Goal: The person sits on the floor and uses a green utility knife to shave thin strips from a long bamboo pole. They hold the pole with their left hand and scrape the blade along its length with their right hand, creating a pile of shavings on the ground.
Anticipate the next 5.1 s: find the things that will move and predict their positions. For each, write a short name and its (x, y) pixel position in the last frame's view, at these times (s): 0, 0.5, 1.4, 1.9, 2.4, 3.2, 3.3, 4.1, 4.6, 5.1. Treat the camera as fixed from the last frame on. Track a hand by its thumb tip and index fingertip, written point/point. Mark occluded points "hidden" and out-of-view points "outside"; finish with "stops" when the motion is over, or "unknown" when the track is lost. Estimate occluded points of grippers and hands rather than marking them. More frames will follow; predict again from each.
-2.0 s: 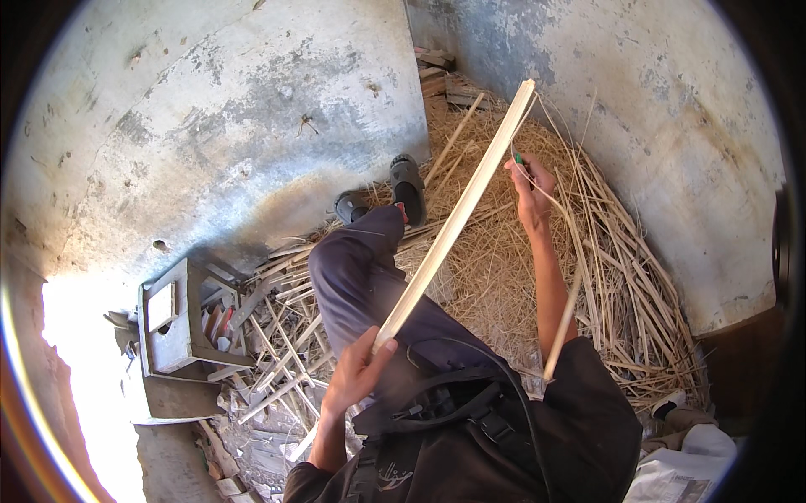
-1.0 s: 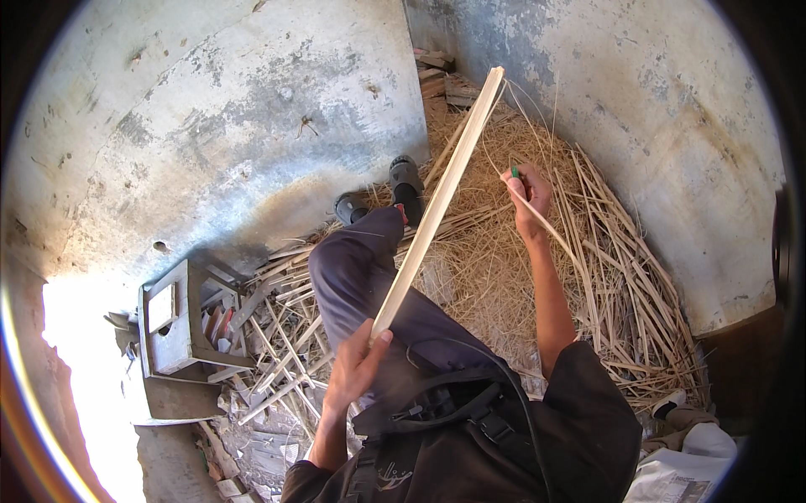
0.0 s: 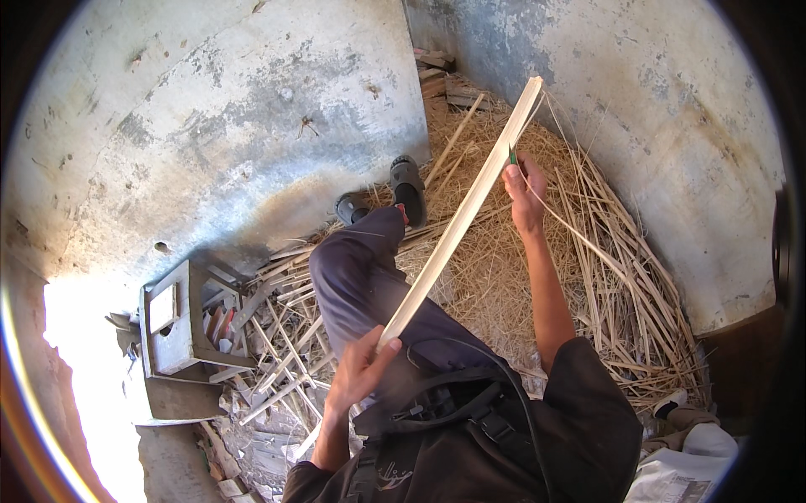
long split bamboo pole: (463, 218) (465, 216) (463, 234) (452, 217) (464, 202) (436, 172) (440, 170) (453, 165) (450, 165) (471, 193)
green utility knife: (514, 160) (515, 155) (539, 128) (515, 195) (500, 203) (500, 204) (477, 226) (430, 289) (431, 286) (493, 208)
left hand: (397, 340)/(390, 348) (399, 351)/(407, 342) (390, 362)/(399, 362) (399, 342)/(391, 350) (406, 324)/(411, 323) (386, 310)/(397, 317) (385, 309)/(396, 317) (387, 306)/(400, 324) (386, 305)/(397, 327) (389, 334)/(396, 354)
right hand: (509, 167)/(499, 170) (508, 159)/(505, 157) (534, 132)/(529, 128) (527, 175)/(500, 176) (466, 198)/(469, 200) (495, 198)/(474, 193) (476, 230)/(460, 221) (414, 306)/(425, 280) (416, 301)/(429, 274) (477, 208)/(479, 209)

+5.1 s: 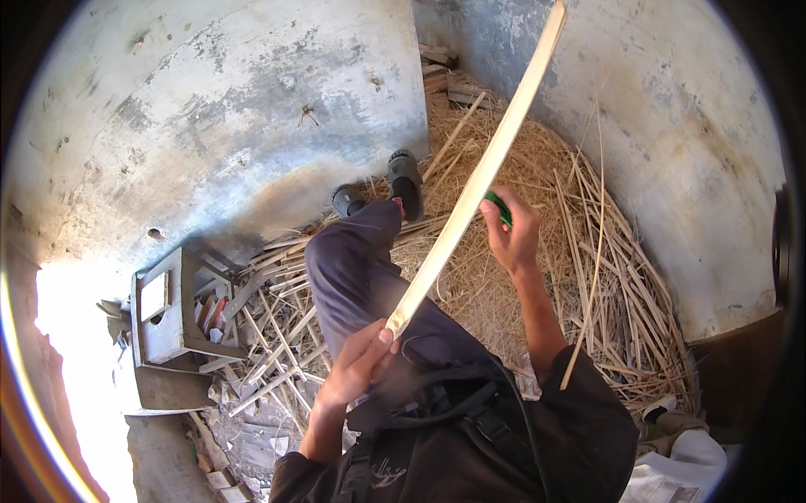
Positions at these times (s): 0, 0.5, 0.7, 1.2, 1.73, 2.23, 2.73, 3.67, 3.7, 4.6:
long split bamboo pole: (476, 189) (444, 156) (448, 157) (458, 161) (466, 165) (459, 162) (457, 188) (438, 201) (437, 200) (429, 164)
green utility knife: (496, 205) (429, 286) (428, 286) (450, 256) (461, 247) (457, 241) (491, 198) (523, 171) (517, 179) (485, 222)
left hand: (387, 327)/(392, 348) (377, 302)/(388, 321) (380, 300)/(390, 320) (384, 305)/(393, 323) (388, 307)/(393, 329) (384, 312)/(388, 333) (383, 328)/(387, 348) (370, 334)/(375, 348) (369, 333)/(374, 346) (376, 306)/(384, 316)
right hand: (481, 204)/(482, 205) (415, 298)/(421, 276) (412, 298)/(420, 277) (430, 268)/(434, 239) (444, 253)/(448, 231) (443, 246)/(448, 227) (474, 199)/(479, 189) (504, 173)/(508, 170) (499, 182)/(504, 178) (471, 224)/(470, 217)

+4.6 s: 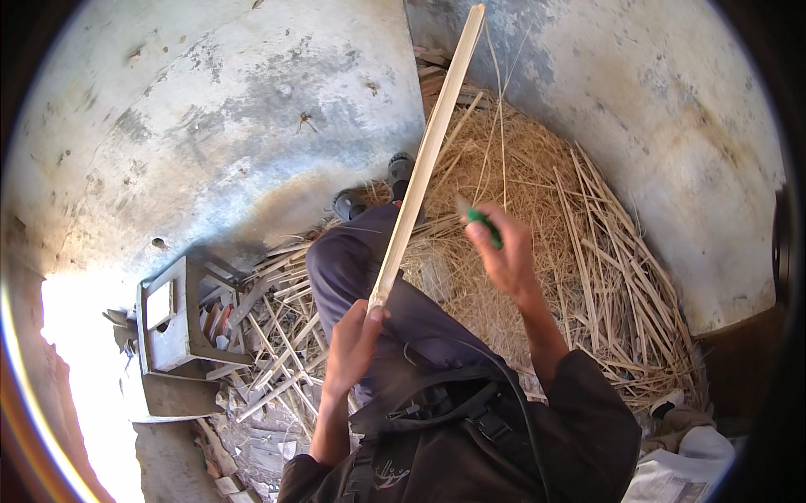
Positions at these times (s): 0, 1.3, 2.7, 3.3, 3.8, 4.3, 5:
long split bamboo pole: (423, 167) (438, 158) (445, 168) (440, 177) (445, 180) (440, 178) (448, 179)
green utility knife: (481, 223) (430, 276) (471, 221) (466, 231) (465, 236) (448, 253) (441, 261)
left hand: (376, 310)/(384, 319) (391, 302)/(393, 313) (389, 321)/(394, 336) (402, 291)/(407, 291) (400, 278)/(398, 283) (408, 280)/(405, 277) (413, 284)/(402, 270)
right hand: (467, 225)/(466, 218) (415, 288)/(426, 265) (455, 225)/(464, 213) (446, 238)/(454, 222) (447, 245)/(451, 222) (434, 268)/(437, 235) (426, 274)/(438, 245)

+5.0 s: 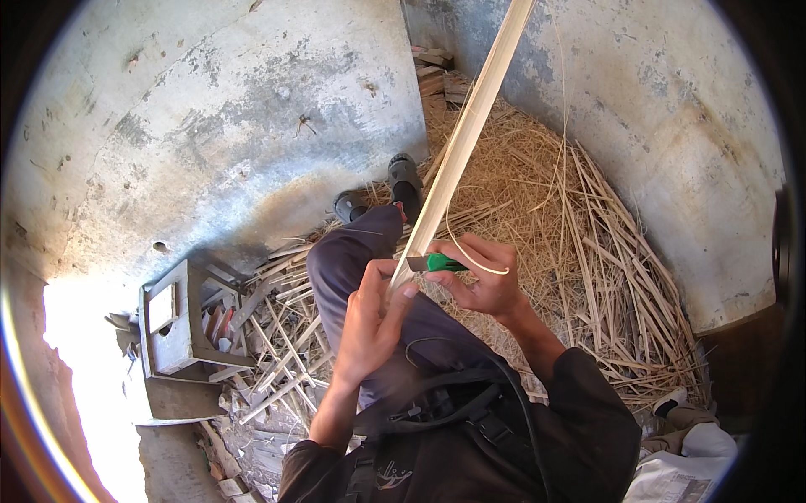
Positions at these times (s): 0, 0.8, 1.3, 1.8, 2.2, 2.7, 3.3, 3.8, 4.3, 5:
long split bamboo pole: (446, 180) (449, 179) (454, 181) (449, 185) (448, 197) (456, 205) (445, 208) (438, 202) (449, 211) (434, 219)
green utility knife: (440, 263) (450, 251) (467, 234) (463, 237) (481, 216) (517, 184) (500, 201) (477, 225) (482, 223) (472, 224)
left hand: (412, 286)/(401, 273) (410, 290)/(405, 296) (405, 300)/(406, 309) (403, 303)/(403, 316) (399, 317)/(401, 327) (394, 335)/(392, 347) (411, 316)/(404, 294) (414, 267)/(419, 273) (415, 285)/(415, 293) (402, 297)/(406, 307)
right hand: (424, 276)/(437, 246) (434, 264)/(443, 236) (449, 244)/(457, 221) (447, 244)/(453, 223) (464, 218)/(473, 202) (501, 180)/(504, 173) (481, 205)/(484, 193) (457, 238)/(462, 214) (461, 229)/(472, 208) (455, 232)/(463, 207)

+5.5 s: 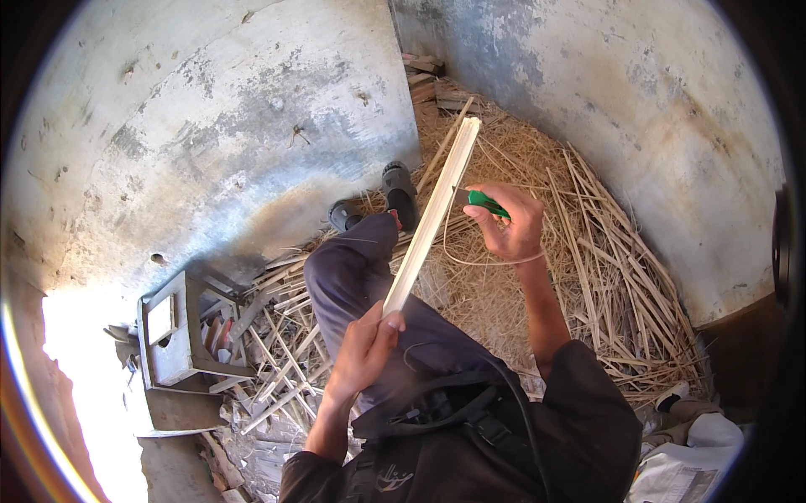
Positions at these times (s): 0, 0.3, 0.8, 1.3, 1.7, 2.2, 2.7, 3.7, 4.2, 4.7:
long split bamboo pole: (424, 234) (424, 249) (409, 247) (418, 248) (420, 246) (413, 244) (410, 243) (398, 240) (316, 238) (324, 231)
green utility knife: (482, 201) (504, 179) (475, 199) (522, 189) (507, 182) (515, 183) (530, 194) (549, 207) (552, 229) (540, 237)
thin bamboo sliver: hidden hidden hidden hidden (449, 203) (453, 204) (458, 212) (457, 222) (422, 255) (406, 195)
left hand: (394, 314)/(399, 328) (392, 329)/(395, 344) (387, 324)/(392, 337) (388, 320)/(391, 332) (390, 321)/(392, 331) (384, 317)/(389, 330) (380, 312)/(388, 327) (373, 297)/(382, 316) (319, 276)/(337, 284) (332, 254)/(344, 260)
right hand: (464, 205)/(474, 188) (487, 177)/(491, 167) (466, 208)/(455, 212) (489, 174)/(494, 146) (475, 173)/(470, 151) (478, 174)/(475, 161) (494, 189)/(501, 182) (514, 210)/(531, 197) (512, 227)/(523, 221) (507, 210)/(512, 187)

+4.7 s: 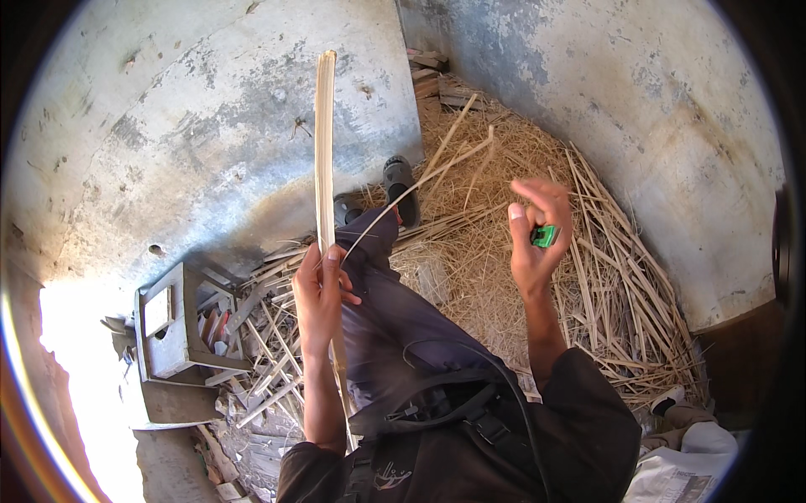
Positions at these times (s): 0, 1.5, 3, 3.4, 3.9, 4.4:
long split bamboo pole: (326, 224) (269, 242) (282, 237) (368, 230) (445, 250) (399, 235)
green utility knife: (544, 235) (486, 298) (508, 292) (525, 233) (538, 204) (551, 196)
thin bamboo sliver: (409, 190) (393, 329) (393, 316) (423, 277) (465, 221) (441, 220)
left hand: (333, 247)/(345, 253) (272, 243)/(291, 257) (280, 224)/(297, 224) (367, 249)/(367, 221) (408, 348)/(420, 315) (380, 306)/(388, 317)
right hand: (512, 207)/(517, 185) (467, 306)/(455, 301) (467, 304)/(474, 303) (482, 236)/(484, 242) (498, 196)/(494, 206) (512, 184)/(511, 194)

